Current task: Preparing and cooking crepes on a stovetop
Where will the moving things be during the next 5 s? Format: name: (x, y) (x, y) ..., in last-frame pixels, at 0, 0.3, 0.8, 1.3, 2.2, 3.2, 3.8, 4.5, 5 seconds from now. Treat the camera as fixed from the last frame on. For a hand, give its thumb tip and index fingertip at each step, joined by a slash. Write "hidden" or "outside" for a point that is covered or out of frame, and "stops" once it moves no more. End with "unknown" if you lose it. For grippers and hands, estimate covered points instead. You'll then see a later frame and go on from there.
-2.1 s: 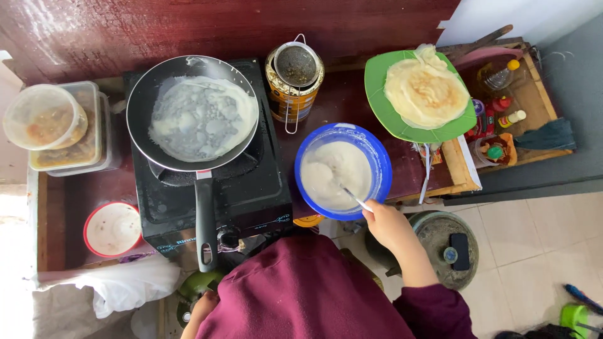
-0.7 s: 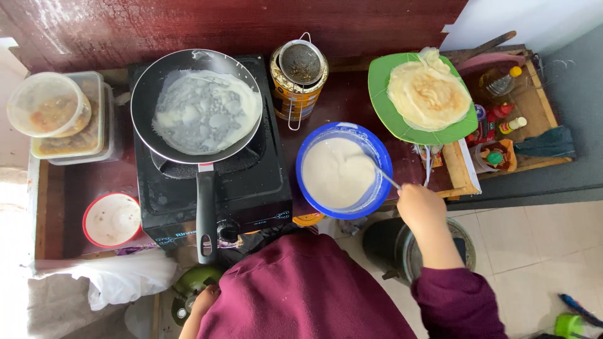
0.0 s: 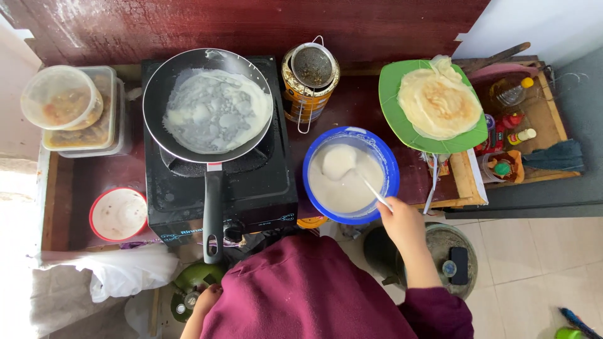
metal ladle: (363, 180) (380, 172) (364, 182) (364, 185) (371, 201) stops
black and red frying pan: (208, 109) (208, 109) (208, 109) (208, 109) (263, 126) (301, 148) stops
thin white crepe: (217, 111) (217, 111) (217, 111) (217, 111) (265, 116) (301, 132) stops
left hand: (225, 286)/(225, 286) (225, 285)/(225, 284) (225, 280)/(232, 280) (183, 219)/(204, 206) (263, 261)/(259, 247) (281, 271)/(276, 246) (282, 276)/(277, 248) (282, 273)/(276, 241) (283, 270)/(280, 245)
right hand: (379, 205)/(383, 208) (398, 206)/(400, 199) (382, 212)/(393, 190) (380, 214)/(391, 192) (306, 207)/(310, 193) (246, 181)/(257, 187) (249, 182)/(252, 185) (254, 175)/(256, 179) (269, 172)/(273, 176)

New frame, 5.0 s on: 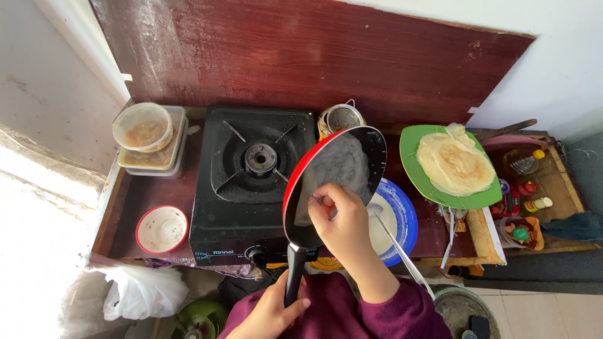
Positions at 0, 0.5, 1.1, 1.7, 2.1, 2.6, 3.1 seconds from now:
metal ladle: (395, 243) (395, 243) (395, 243) (395, 243) (395, 243) (395, 243) (392, 220)
black and red frying pan: (334, 188) (334, 187) (327, 185) (258, 153) (254, 149) stops
thin white crepe: (336, 173) (337, 172) (326, 174) (263, 151) (260, 150) stops
left hand: (308, 299)/(306, 275) (313, 299)/(308, 285) (315, 299)/(310, 289) (271, 246)/(271, 240) (266, 227)/(269, 224) (258, 221)/(276, 219) (247, 252)/(272, 251)
right hand: (313, 201)/(315, 205) (317, 201)/(320, 204) (307, 211)/(301, 197) (424, 235)/(422, 224) (432, 248)/(431, 238) (407, 260)/(420, 242) (406, 258)/(404, 239)

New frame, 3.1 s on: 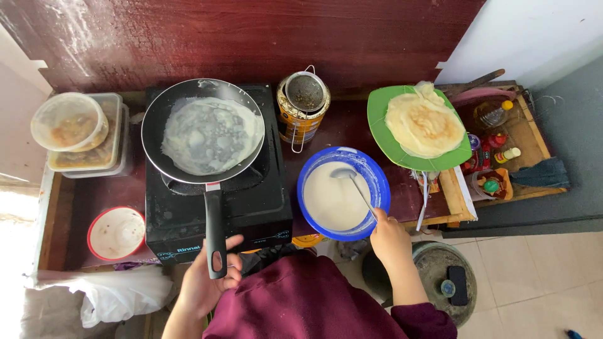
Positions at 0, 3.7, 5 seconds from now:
metal ladle: (361, 193) (364, 205) (348, 193)
left hand: (211, 247)/(241, 241) (291, 268)/(299, 268) (322, 239)/(304, 224)
right hand: (380, 227)/(377, 209) (348, 311)/(334, 308) (374, 204)/(374, 204)

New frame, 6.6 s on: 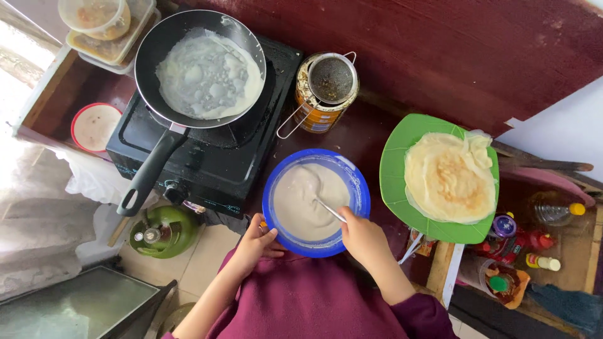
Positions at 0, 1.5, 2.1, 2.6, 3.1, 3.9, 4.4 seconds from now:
metal ladle: (323, 203) (341, 201) (338, 205) (315, 213) (346, 201) (330, 236) (316, 215)
right hand: (344, 226)/(340, 216) (358, 233)/(359, 220) (359, 240)/(360, 233) (337, 233)/(338, 231) (367, 233)/(368, 230) (363, 263)/(362, 255) (343, 244)/(343, 236)

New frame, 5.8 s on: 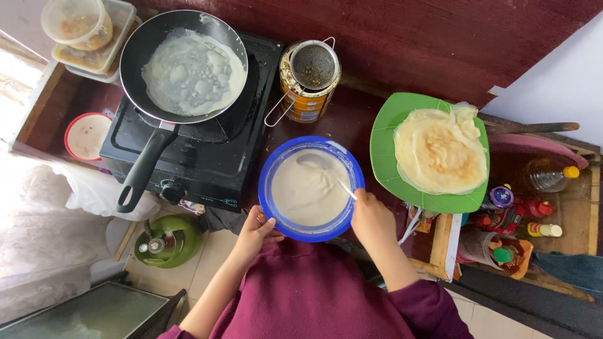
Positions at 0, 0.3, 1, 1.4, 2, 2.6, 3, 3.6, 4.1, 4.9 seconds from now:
metal ladle: (336, 179) (315, 203) (314, 207) (325, 168) (310, 207) (343, 179) (318, 195) (322, 215) (316, 173) (335, 191)
right hand: (357, 204)/(360, 201) (338, 223)/(341, 220) (346, 232)/(345, 227) (354, 196)/(350, 189) (334, 220)/(340, 222) (361, 211)/(367, 212) (336, 215)/(337, 213) (355, 237)/(346, 223) (343, 200)/(338, 189) (362, 218)/(359, 211)

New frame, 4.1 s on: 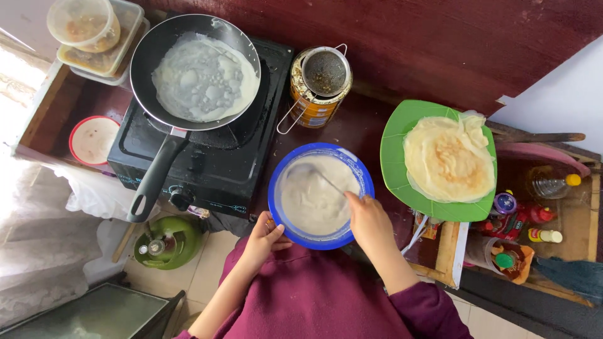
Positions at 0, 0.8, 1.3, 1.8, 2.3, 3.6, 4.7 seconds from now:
metal ladle: (326, 180) (346, 198) (322, 200) (340, 224) (321, 191) (340, 197) (322, 207)
right hand: (353, 207)/(348, 197) (373, 227)/(370, 219) (351, 224)/(344, 216) (378, 247)/(367, 235) (351, 219)/(343, 206) (355, 219)/(352, 208) (352, 229)/(343, 216)

